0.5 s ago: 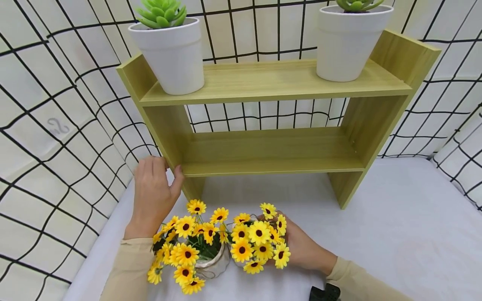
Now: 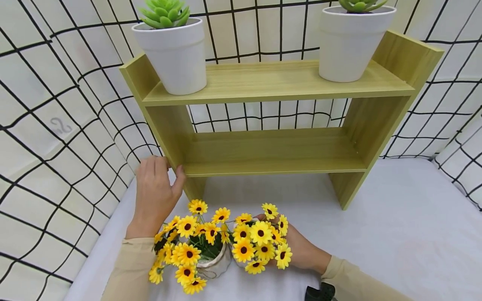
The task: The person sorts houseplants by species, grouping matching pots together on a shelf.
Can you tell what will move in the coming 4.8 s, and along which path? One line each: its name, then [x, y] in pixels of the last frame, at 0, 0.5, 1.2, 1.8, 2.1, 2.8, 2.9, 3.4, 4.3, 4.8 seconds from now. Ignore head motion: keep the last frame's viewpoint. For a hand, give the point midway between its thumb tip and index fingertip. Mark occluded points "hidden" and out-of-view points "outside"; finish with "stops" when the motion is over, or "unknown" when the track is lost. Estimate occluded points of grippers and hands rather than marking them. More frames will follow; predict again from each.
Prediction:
white pot of light yellow daisies: [260, 242] [260, 241] [260, 242] [259, 244] [257, 245] [260, 234] [261, 231] [265, 219] [274, 202] [271, 189]
right hand: [249, 236] [250, 239] [251, 238] [253, 237] [253, 238] [258, 233] [259, 231] [262, 223] [268, 209] [268, 197]

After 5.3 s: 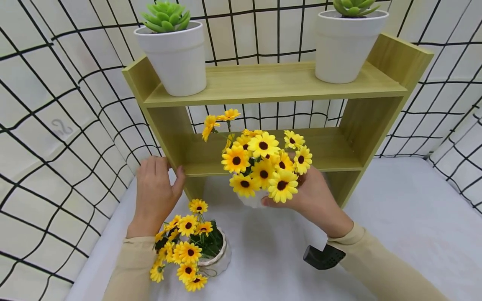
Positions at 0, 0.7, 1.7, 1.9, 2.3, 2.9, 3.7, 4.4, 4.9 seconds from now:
white pot of light yellow daisies: [261, 168] [248, 159] [242, 156] [239, 153] [232, 146] [214, 139] [201, 136] stops
right hand: [259, 178] [250, 172] [242, 170] [239, 167] [231, 165] [216, 157] [207, 148] [209, 148] [219, 156]

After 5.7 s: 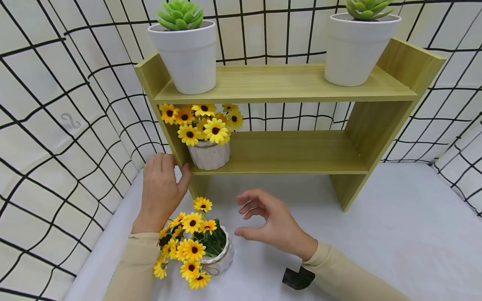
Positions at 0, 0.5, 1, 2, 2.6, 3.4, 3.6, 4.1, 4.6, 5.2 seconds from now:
white pot of golden daisies with green leaves: [202, 243] [202, 243] [202, 243] [202, 243] [202, 244] [209, 243] [210, 243] [212, 240] [218, 230] [238, 215]
right hand: [228, 216] [217, 237] [213, 238] [210, 242] [210, 244] [216, 244] [215, 244] [219, 240] [226, 232] [246, 218]

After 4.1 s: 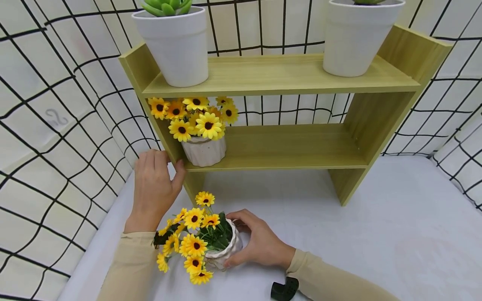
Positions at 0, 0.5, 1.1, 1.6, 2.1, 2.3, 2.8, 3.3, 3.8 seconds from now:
white pot of golden daisies with green leaves: [208, 238] [215, 228] [234, 213] [266, 174] [291, 147] [295, 142] [302, 136] [305, 132] [312, 131]
right hand: [215, 238] [222, 230] [243, 216] [270, 184] [290, 160] [294, 155] [302, 148] [301, 147] [308, 143]

